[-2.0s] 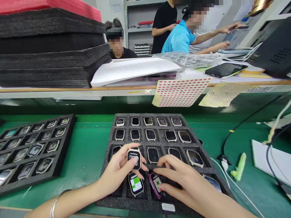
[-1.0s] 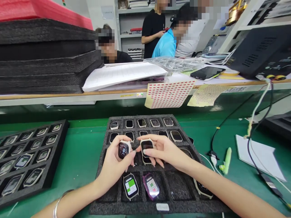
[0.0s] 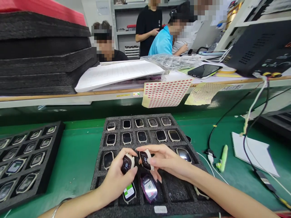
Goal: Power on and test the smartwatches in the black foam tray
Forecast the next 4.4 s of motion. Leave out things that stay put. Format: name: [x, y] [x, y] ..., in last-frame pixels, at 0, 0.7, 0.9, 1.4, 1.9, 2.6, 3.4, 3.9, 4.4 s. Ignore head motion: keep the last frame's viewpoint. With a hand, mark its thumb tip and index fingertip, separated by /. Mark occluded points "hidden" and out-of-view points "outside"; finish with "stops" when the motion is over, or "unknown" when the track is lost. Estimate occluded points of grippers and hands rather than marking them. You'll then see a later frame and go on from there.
silver smartwatch: [127, 163] [127, 162] [127, 163] [126, 162] [124, 162] [129, 154] [129, 156] [129, 158] [111, 181]
silver smartwatch: [145, 160] [144, 160] [145, 160] [145, 160] [144, 160] [147, 154] [150, 156] [147, 152] [145, 149]
left hand: [136, 165]/[135, 156] [134, 165]/[136, 155] [134, 165]/[136, 155] [132, 163]/[135, 153] [131, 162]/[132, 154] [130, 160]/[132, 142] [135, 156]/[136, 144] [134, 157]/[135, 144] [113, 187]/[121, 167]
right hand: [147, 159]/[135, 148] [146, 161]/[135, 149] [146, 161]/[135, 150] [145, 161]/[135, 147] [145, 161]/[135, 147] [147, 154]/[139, 140] [147, 151]/[140, 142] [149, 148]/[140, 138] [148, 147]/[140, 136]

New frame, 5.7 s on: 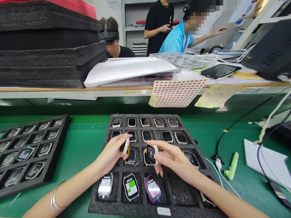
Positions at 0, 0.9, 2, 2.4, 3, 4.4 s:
silver smartwatch: [125, 145] [127, 149] [125, 152] [125, 151] [125, 152] [130, 151]
left hand: [130, 134]/[133, 134] [134, 151]/[134, 139] [129, 154]/[133, 148] [129, 152]/[133, 148] [130, 153]/[132, 149] [134, 157]/[136, 140]
right hand: [154, 154]/[145, 141] [153, 150]/[145, 138] [154, 155]/[144, 139] [155, 153]/[145, 140] [155, 154]/[145, 140] [153, 164]/[148, 137]

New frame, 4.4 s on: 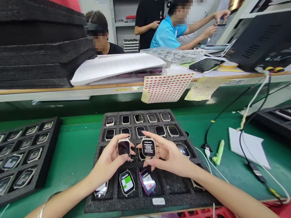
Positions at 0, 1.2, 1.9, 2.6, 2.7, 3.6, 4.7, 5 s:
silver smartwatch: [148, 148] [176, 176] stops
silver smartwatch: [124, 148] [121, 152] [119, 143] [124, 149] [124, 149] [122, 149] [120, 153] [124, 144]
silver smartwatch: [198, 185] [202, 181] [142, 137] [144, 146] [144, 146] [146, 148] [150, 146] [145, 145]
left hand: [129, 154]/[130, 137] [130, 151]/[128, 144] [128, 144]/[127, 138] [131, 150]/[131, 143] [130, 150]/[132, 143] [127, 150]/[130, 147] [125, 152]/[127, 148] [133, 148]/[130, 138]
right hand: [147, 159]/[141, 133] [192, 176]/[194, 172] [146, 136]/[136, 125] [149, 143]/[136, 133] [150, 144]/[136, 134] [150, 146]/[137, 134] [152, 146]/[140, 135] [149, 142]/[138, 134]

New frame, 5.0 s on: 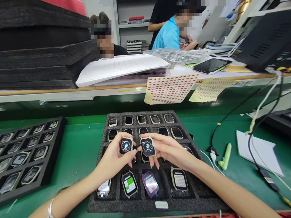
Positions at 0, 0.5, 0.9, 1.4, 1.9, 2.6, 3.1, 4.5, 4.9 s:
silver smartwatch: [126, 145] [130, 148] [131, 149] [126, 146] [125, 150] [124, 148] [121, 144] hidden [120, 141]
silver smartwatch: [147, 147] [150, 148] [151, 149] [193, 180] [204, 184] stops
silver smartwatch: [187, 150] [187, 150] [187, 150] [187, 150] [189, 155] [159, 127] [141, 140] hidden hidden
left hand: [136, 150]/[133, 139] [131, 151]/[137, 134] [132, 152]/[137, 135] [131, 151]/[132, 136] [135, 153]/[133, 144] [128, 149]/[129, 143] [128, 145]/[128, 137] unknown
right hand: [152, 144]/[141, 135] [151, 146]/[141, 134] [148, 148]/[141, 136] [193, 189]/[180, 166] [189, 155]/[183, 151] [154, 119]/[152, 121] [146, 140]/[134, 130] unknown

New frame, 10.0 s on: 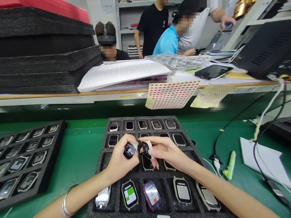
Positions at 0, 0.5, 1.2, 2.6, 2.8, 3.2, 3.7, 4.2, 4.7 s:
left hand: [135, 151]/[136, 146] [135, 151]/[136, 147] [133, 149]/[134, 145] [137, 149]/[134, 137] [132, 152]/[135, 145] [135, 154]/[136, 146] [134, 155]/[136, 150] [133, 154]/[135, 148] [133, 152]/[135, 146]
right hand: [148, 151]/[138, 137] [149, 153]/[139, 141] [151, 151]/[140, 138] [152, 146]/[143, 129] [150, 151]/[141, 140] [148, 156]/[138, 141] [147, 160]/[137, 145] [148, 158]/[138, 142] [148, 157]/[139, 143]

